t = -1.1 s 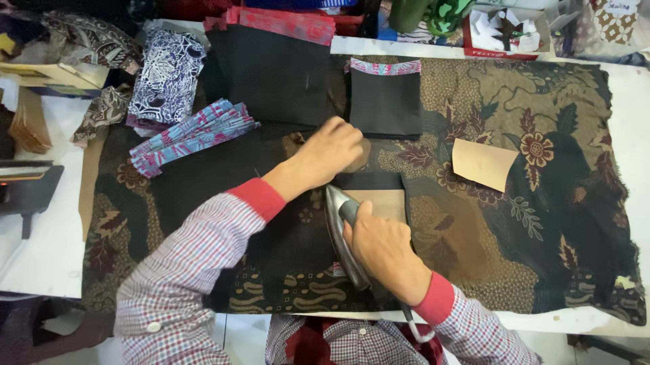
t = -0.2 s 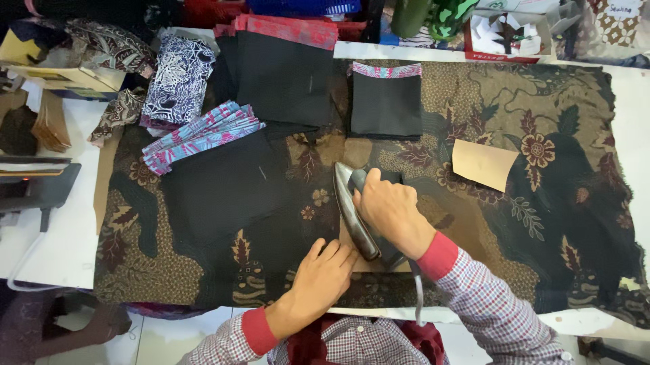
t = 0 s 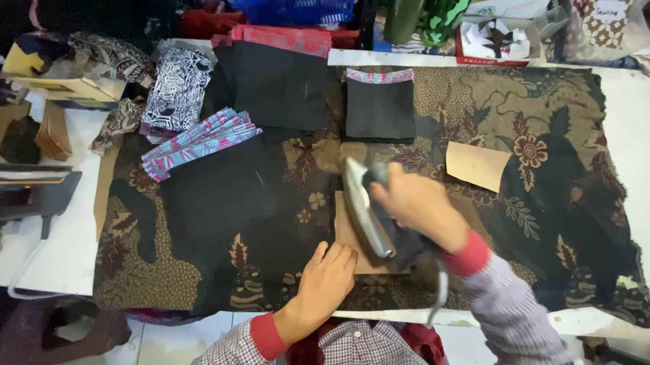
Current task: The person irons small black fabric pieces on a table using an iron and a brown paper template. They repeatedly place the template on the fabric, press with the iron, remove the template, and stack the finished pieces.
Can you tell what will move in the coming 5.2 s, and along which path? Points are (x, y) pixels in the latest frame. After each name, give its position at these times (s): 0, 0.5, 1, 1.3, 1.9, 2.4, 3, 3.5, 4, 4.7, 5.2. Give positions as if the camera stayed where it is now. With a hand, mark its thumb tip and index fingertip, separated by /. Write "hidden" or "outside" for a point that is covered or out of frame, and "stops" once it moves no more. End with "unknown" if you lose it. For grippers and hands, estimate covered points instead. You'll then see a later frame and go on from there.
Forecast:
clothes iron: (378, 215) (604, 168) stops
small brown paper template: (476, 165) (476, 165) (476, 157) (383, 162) (345, 190) (392, 148) (488, 152) stops
small black fabric piece: (343, 185) (343, 185) (343, 185) (343, 185) (343, 185) (343, 185) (409, 167) (402, 164) (410, 162) (412, 166) (413, 168)
left hand: (348, 272)/(354, 249) (370, 247)/(368, 235) (377, 248)/(373, 235) (378, 249)/(375, 236) (388, 246)/(384, 232) (385, 241)/(385, 231) (401, 222)/(412, 209) (398, 225)/(406, 210) (398, 224)/(404, 211) (395, 227)/(404, 206) (394, 230)/(407, 209)
right hand: (378, 185)/(395, 182) (610, 180)/(629, 177) (468, 180)/(469, 156) (408, 180)/(384, 168) (355, 199)/(334, 197) (412, 165)/(399, 148) (408, 191)/(415, 172) (405, 187)/(405, 177) (413, 195)/(415, 187) (415, 203)/(407, 187) (425, 209)/(413, 189)

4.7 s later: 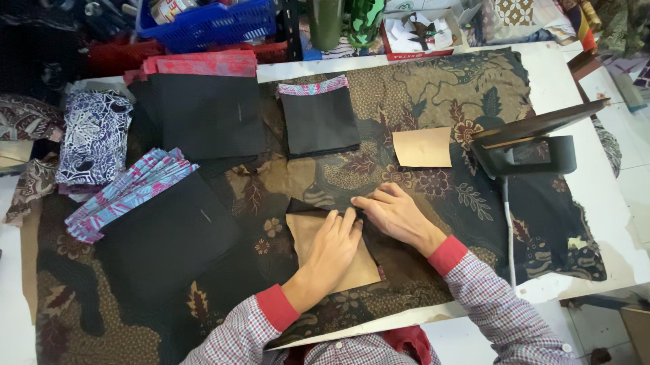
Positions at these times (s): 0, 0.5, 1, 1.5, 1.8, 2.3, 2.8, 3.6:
clothes iron: (529, 143) (529, 143) (529, 143) (431, 208) (403, 217) (420, 216) stops
small black fabric piece: (323, 208) (321, 212) (317, 215) (313, 223) (311, 222) (293, 229) (287, 226) (271, 227)
left hand: (351, 241)/(356, 217) (351, 244)/(359, 220) (352, 243)/(361, 222) (354, 248)/(363, 225) (352, 251)/(361, 227) (279, 237)/(276, 230) (288, 238)/(281, 223) (284, 240)/(285, 226)
right hand: (366, 212)/(355, 199) (376, 217)/(359, 200) (520, 177)/(565, 169) (413, 205)/(435, 194) (379, 212)/(399, 199) (337, 222)/(341, 186) (307, 224)/(307, 202) (288, 214)/(300, 207)

